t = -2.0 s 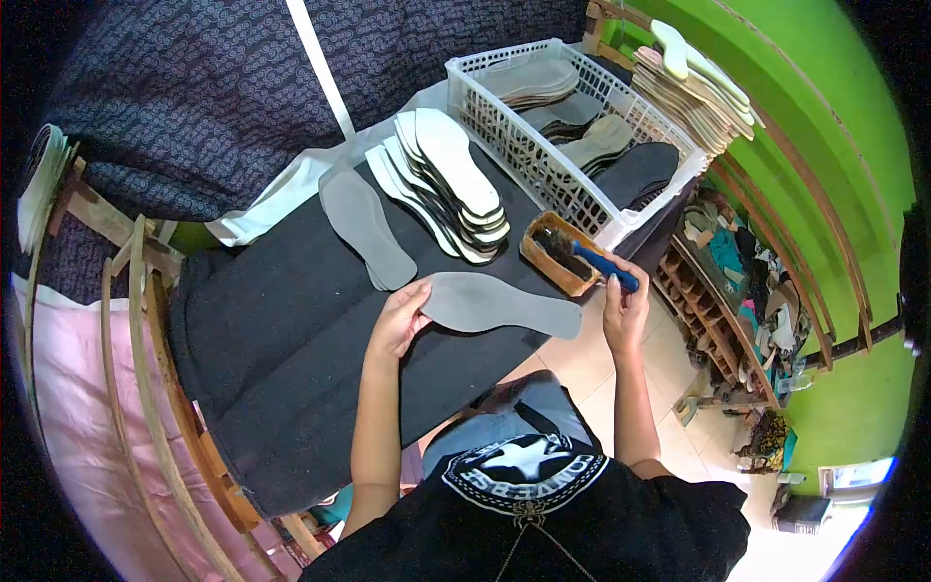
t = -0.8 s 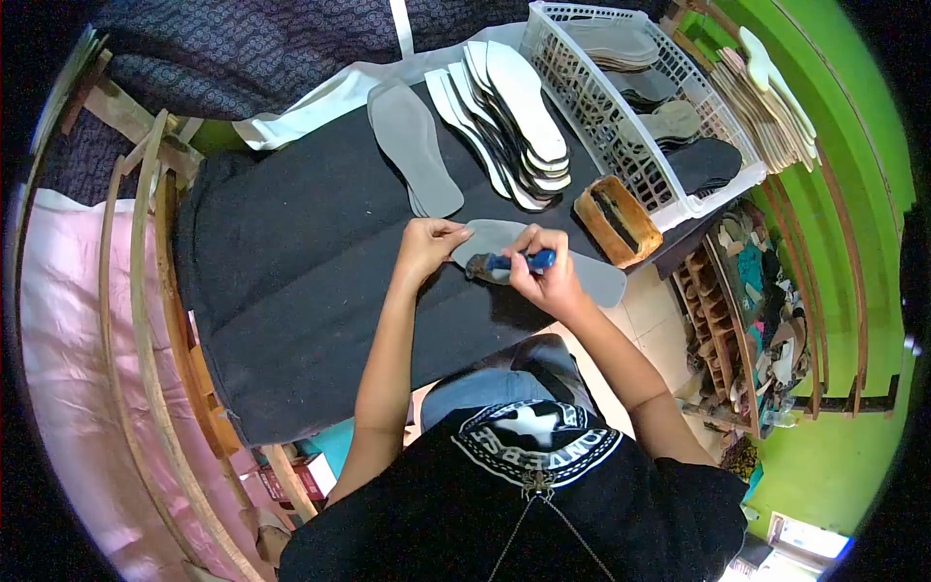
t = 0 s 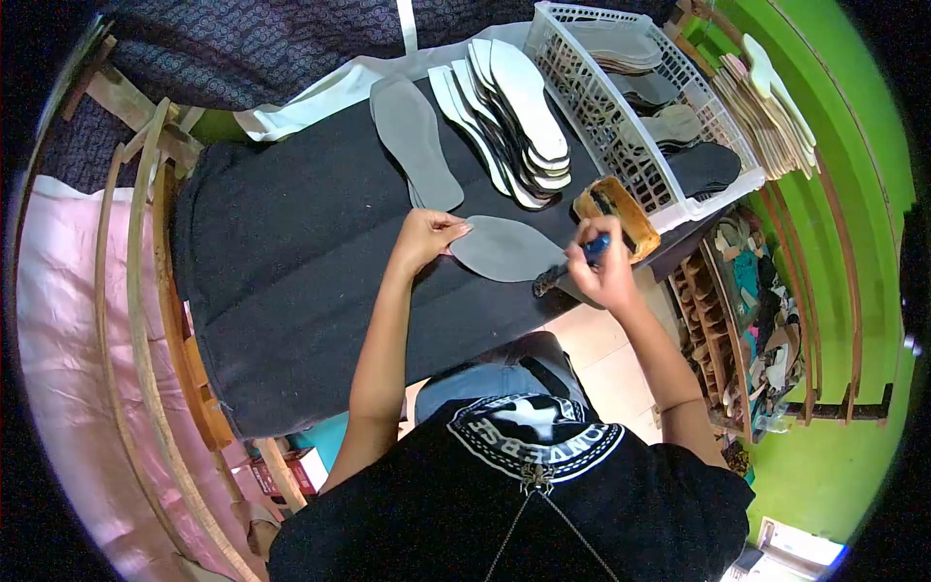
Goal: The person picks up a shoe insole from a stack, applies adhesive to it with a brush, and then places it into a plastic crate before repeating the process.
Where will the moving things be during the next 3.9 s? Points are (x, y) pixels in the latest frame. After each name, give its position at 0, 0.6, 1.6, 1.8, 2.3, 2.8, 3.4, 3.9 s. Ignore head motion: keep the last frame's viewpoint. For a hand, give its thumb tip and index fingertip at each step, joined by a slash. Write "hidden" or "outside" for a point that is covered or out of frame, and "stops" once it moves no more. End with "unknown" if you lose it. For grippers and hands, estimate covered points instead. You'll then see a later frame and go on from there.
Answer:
blue-handled glue brush: (572, 263) (557, 264) (563, 280) (560, 272) (560, 275) (572, 268) stops
right hand: (570, 247)/(589, 230) (546, 252)/(562, 231) (558, 269)/(579, 253) (547, 264)/(560, 240) (549, 263)/(564, 246) (563, 254)/(578, 237) (568, 248)/(587, 234) (569, 248)/(593, 241)

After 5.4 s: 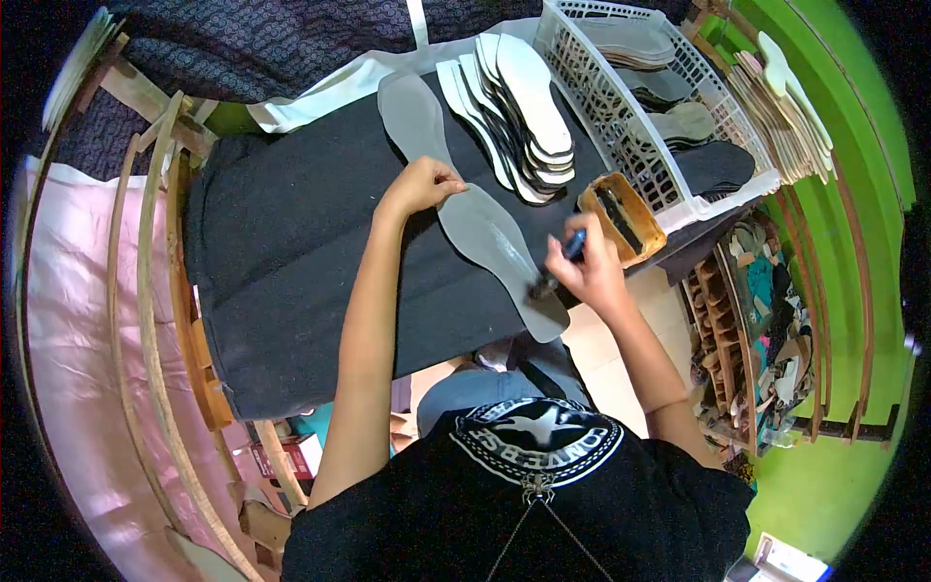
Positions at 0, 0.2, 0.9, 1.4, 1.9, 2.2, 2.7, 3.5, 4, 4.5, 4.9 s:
blue-handled glue brush: (560, 262) (504, 195) (479, 191) (506, 183) (507, 180) (489, 194) (499, 186) (511, 188) (504, 195) (505, 196) (542, 231)
right hand: (546, 248)/(570, 229) (487, 178)/(513, 161) (467, 183)/(490, 166) (497, 168)/(522, 157) (490, 167)/(515, 156) (474, 189)/(496, 169) (487, 174)/(512, 160) (502, 171)/(527, 161) (496, 183)/(522, 171) (497, 192)/(517, 175) (522, 224)/(539, 203)

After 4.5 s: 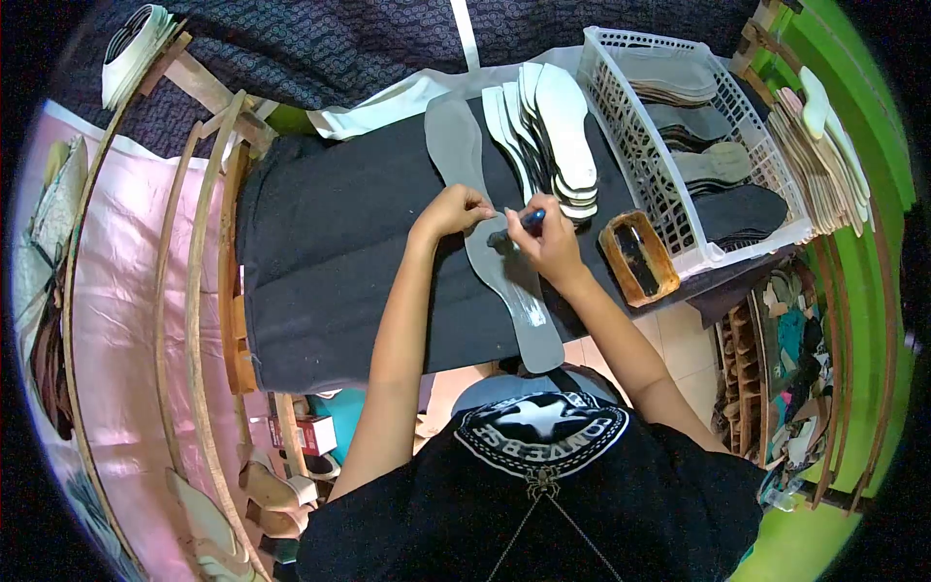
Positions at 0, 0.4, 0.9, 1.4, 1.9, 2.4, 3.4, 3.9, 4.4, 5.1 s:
grey shoe insole: (515, 287) (516, 285) (517, 286) (521, 285) (522, 282) (522, 281) (522, 281) (524, 280) (511, 259) (514, 263)
blue-handled glue brush: (518, 227) (545, 263) (566, 296) (538, 232) (539, 236) (546, 240) (568, 300) (580, 327) (524, 293) (528, 355)
left hand: (493, 215)/(487, 218) (491, 214)/(487, 214) (491, 214)/(486, 215) (491, 212)/(487, 213) (491, 213)/(486, 213) (491, 213)/(486, 211) (491, 211)/(486, 212) (493, 211)/(486, 212) (491, 188)/(487, 185) (491, 187)/(487, 186)
right hand: (511, 223)/(530, 209) (528, 256)/(546, 237) (548, 282)/(568, 265) (526, 208)/(544, 197) (530, 213)/(547, 200) (537, 214)/(556, 207) (561, 280)/(583, 275) (574, 310)/(595, 310) (513, 283)/(531, 277) (518, 347)/(536, 347)

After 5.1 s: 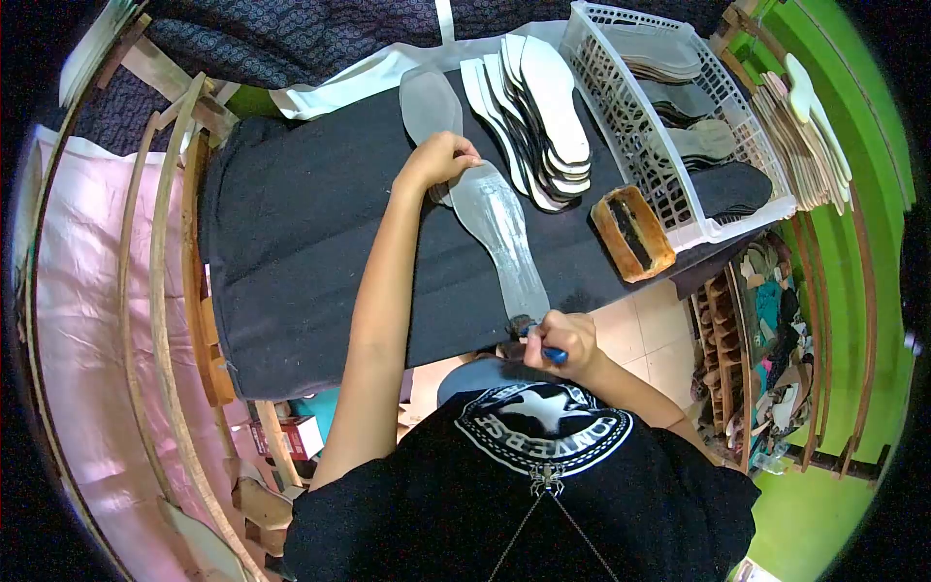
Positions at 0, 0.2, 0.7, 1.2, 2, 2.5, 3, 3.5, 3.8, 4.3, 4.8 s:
grey shoe insole: (503, 242) (501, 238) (513, 229) (532, 229) (537, 227) (538, 229) (531, 229) (522, 227) (524, 228) (517, 227) (514, 229)
blue-handled glue brush: (538, 340) (539, 275) (662, 255) (664, 219) (663, 226) (675, 237) (678, 267) (613, 296) (587, 317) (606, 259) (573, 285)
right hand: (525, 332)/(548, 332) (525, 260)/(547, 252) (695, 270)/(713, 276) (673, 217)/(692, 219) (661, 221)/(683, 222) (673, 235)/(700, 242) (682, 260)/(707, 270) (600, 284)/(624, 279) (572, 312)/(595, 306) (598, 224)/(616, 211) (558, 278)/(584, 265)

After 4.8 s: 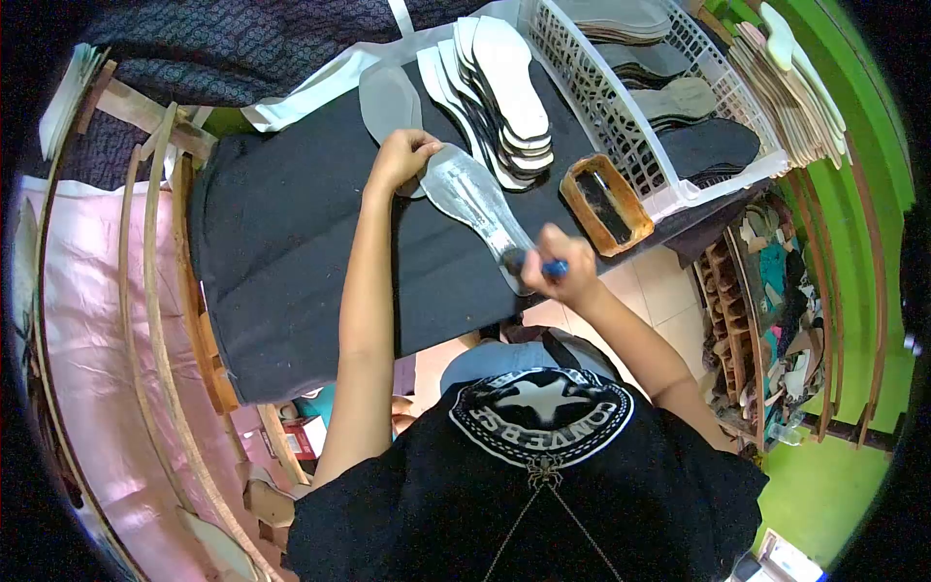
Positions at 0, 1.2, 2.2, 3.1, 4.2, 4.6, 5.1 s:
grey shoe insole: (482, 212) (484, 213) (486, 214) (489, 208) (522, 198) (544, 204) (559, 212)
blue-handled glue brush: (534, 265) (564, 276) (577, 276) (571, 284) (622, 215) (628, 230) (629, 234)
left hand: (438, 145)/(433, 148) (439, 148)/(435, 149) (439, 147)/(435, 149) (452, 134)/(446, 134) (484, 111)/(485, 110) (518, 114)/(519, 114) (556, 116)/(571, 78)
right hand: (518, 259)/(542, 244) (556, 262)/(575, 257) (567, 257)/(594, 251) (568, 270)/(590, 274) (627, 226)/(648, 222) (641, 249)/(663, 248) (692, 208)/(697, 210)

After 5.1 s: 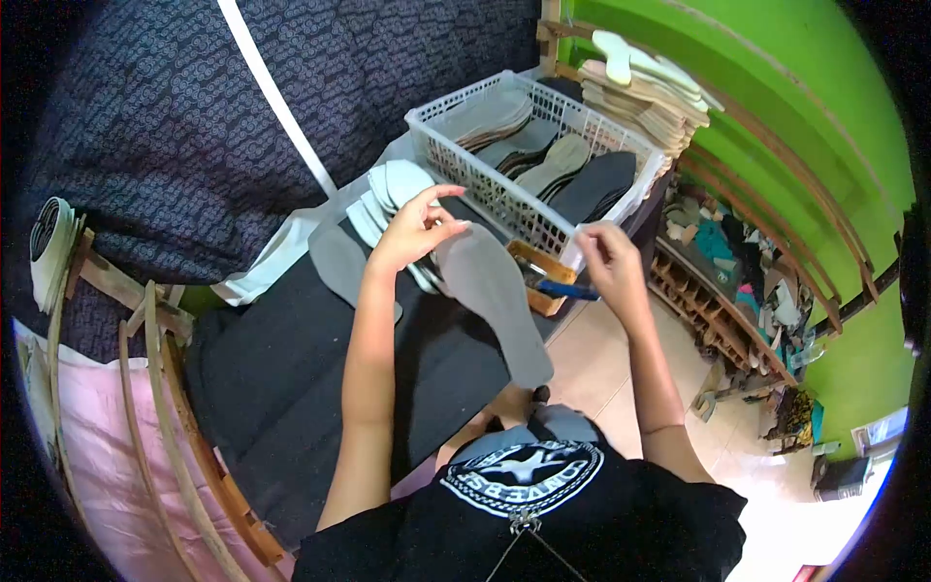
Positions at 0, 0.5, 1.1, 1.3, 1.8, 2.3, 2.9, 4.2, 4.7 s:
grey shoe insole: (498, 297) (521, 271) (489, 98) (477, 113) stops
grey shoe insole: (340, 265) (340, 265) (340, 265) (340, 265) (340, 265) (340, 265) (343, 271) (477, 327) (479, 330)
left hand: (462, 228)/(462, 195) (494, 173)/(492, 139) (397, 121)/(405, 128) (405, 123)/(412, 128) (407, 119)/(410, 121) (293, 244)/(300, 233) (295, 320)/(315, 299) (416, 322)/(414, 303) (413, 316)/(422, 308)
right hand: (581, 242)/(587, 240) (517, 184)/(517, 189) (545, 80)/(544, 88) (527, 89)/(529, 96) (515, 73)/(521, 72) (346, 167)/(369, 174) (352, 300)/(373, 271) (578, 287)/(589, 275) (568, 280)/(566, 266)

